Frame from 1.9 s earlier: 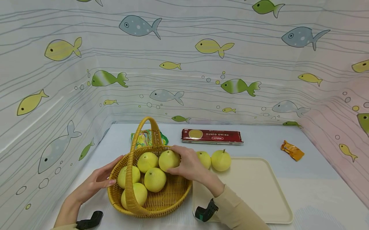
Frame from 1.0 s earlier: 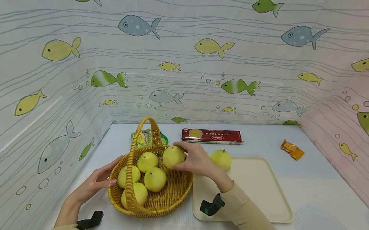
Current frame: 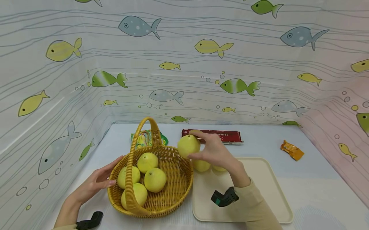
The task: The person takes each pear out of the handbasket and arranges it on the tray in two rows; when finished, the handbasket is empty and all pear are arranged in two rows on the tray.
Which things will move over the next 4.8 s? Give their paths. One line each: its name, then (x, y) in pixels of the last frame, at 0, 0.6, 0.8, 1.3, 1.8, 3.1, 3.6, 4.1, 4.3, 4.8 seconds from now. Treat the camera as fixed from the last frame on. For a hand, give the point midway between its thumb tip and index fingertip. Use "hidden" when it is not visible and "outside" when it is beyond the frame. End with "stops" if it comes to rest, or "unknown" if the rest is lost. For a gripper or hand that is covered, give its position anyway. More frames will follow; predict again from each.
yellow pear: (189, 146) (199, 140) (203, 138) (219, 136) (237, 140) (241, 157) (240, 160) stops
right hand: (184, 147) (196, 140) (200, 138) (216, 136) (236, 139) (240, 155) (237, 159) stops

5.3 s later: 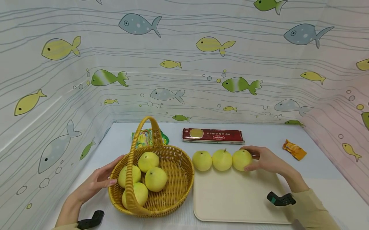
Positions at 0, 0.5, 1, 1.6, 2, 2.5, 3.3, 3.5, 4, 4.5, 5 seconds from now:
right hand: (240, 159) (239, 159) (239, 154) (241, 148) (243, 146) (242, 145) (235, 147) (230, 147) (211, 146) (187, 153) (171, 158)

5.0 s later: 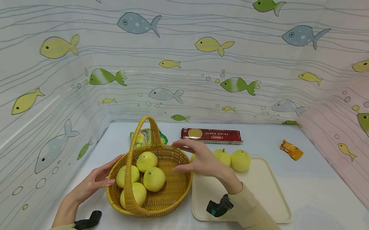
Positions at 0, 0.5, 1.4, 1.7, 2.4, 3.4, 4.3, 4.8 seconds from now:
right hand: (170, 158) (162, 165) (150, 177) (151, 177) (150, 180) (151, 186) stops

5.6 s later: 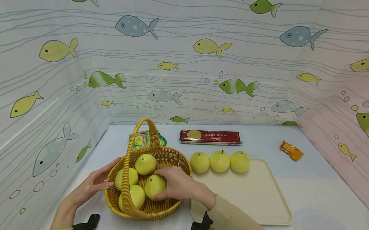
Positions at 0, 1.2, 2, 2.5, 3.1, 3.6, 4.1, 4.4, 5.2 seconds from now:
yellow pear: (156, 187) (157, 179) (171, 164) (180, 155) (192, 146) (205, 139) (216, 136) (216, 139) (244, 148)
right hand: (148, 189) (151, 180) (165, 163) (175, 153) (187, 144) (200, 136) (212, 134) (212, 136) (242, 144)

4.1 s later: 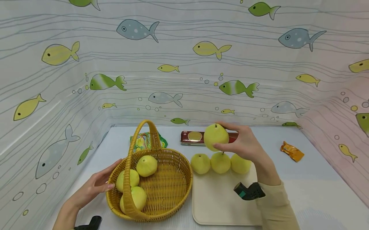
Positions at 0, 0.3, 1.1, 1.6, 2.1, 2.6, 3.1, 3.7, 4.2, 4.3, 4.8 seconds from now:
yellow pear: (216, 137) (216, 140) (244, 148) (254, 148) (259, 149) (261, 154) (261, 159) (261, 163) stops
right hand: (212, 135) (212, 137) (242, 145) (252, 145) (257, 147) (258, 151) (259, 157) (258, 160) stops

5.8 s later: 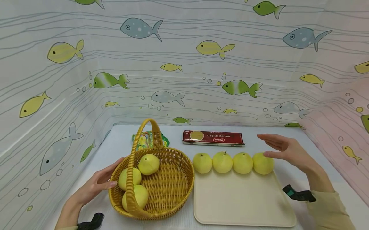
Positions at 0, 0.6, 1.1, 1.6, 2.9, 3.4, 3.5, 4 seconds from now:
right hand: (259, 145) (247, 143) (236, 146) (209, 155) (144, 177) (135, 185) (133, 186) (133, 189)

